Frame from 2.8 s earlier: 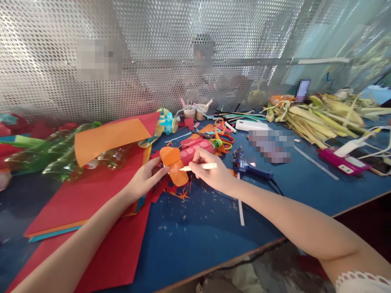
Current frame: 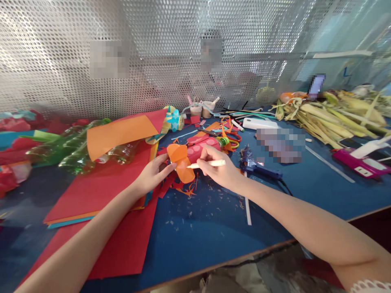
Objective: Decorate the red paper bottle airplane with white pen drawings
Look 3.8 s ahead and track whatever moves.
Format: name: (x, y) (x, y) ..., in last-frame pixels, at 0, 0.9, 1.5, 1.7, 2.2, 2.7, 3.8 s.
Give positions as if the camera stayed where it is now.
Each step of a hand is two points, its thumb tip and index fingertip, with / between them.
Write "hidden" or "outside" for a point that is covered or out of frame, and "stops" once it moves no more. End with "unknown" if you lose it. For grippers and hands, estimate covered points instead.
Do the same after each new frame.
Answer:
right hand: (196, 162)/(206, 165) (193, 166)/(203, 169) stops

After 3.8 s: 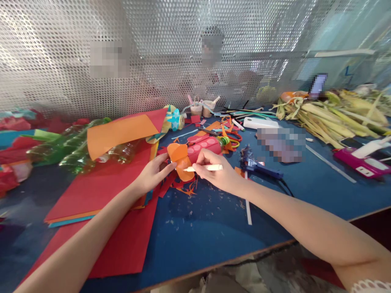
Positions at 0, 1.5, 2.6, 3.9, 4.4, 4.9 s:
red paper bottle airplane with orange tail: (192, 152) (188, 154) (182, 173) (174, 155) stops
white pen: (203, 168) (201, 163) (210, 179) (216, 144) (213, 142) (230, 142)
left hand: (178, 161)/(179, 155) (159, 151)/(161, 167) (177, 174)/(177, 153) (179, 170)/(168, 144) (172, 163)/(169, 149) (171, 161)/(167, 146)
right hand: (192, 168)/(203, 169) (187, 180)/(191, 161) (194, 194)/(199, 187) (203, 157)/(210, 142) (209, 157)/(211, 141) (220, 137)/(220, 142)

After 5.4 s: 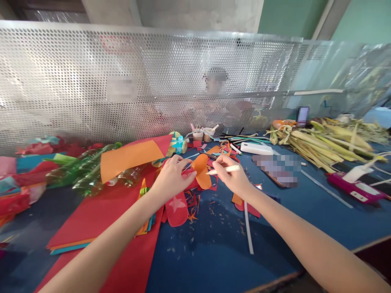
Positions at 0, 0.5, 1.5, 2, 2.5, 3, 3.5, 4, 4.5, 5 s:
white pen: (224, 170) (220, 174) (213, 177) (217, 173) (220, 173) (216, 179) (216, 176) (219, 173) (220, 174) (213, 177)
left hand: (193, 172)/(191, 163) (198, 183)/(194, 167) (196, 183)/(195, 172) (197, 181)/(195, 172) (197, 182)/(194, 170) (197, 181)/(195, 174) stops
right hand: (212, 165)/(218, 171) (212, 167)/(219, 173) (204, 174)/(212, 177) (210, 169)/(218, 174) (213, 170)/(220, 173) (209, 176)/(217, 180) (208, 172)/(216, 176) (212, 170)/(220, 173) (213, 172)/(220, 174) (205, 175)/(213, 178)

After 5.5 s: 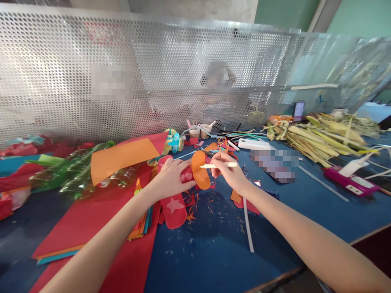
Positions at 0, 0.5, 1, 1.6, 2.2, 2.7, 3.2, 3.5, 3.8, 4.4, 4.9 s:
white pen: (219, 165) (216, 172) (216, 169) (215, 170) (216, 170) (217, 169) (218, 175) (218, 174) (219, 174) (214, 174) (214, 174)
right hand: (211, 159)/(214, 166) (209, 165)/(212, 172) (210, 166)/(215, 170) (209, 168)/(214, 170) (210, 167)/(216, 170) (211, 166)/(216, 169) (207, 168)/(215, 175) (208, 169)/(214, 173) (208, 167)/(214, 174) (206, 172)/(213, 175) (205, 172)/(212, 174)

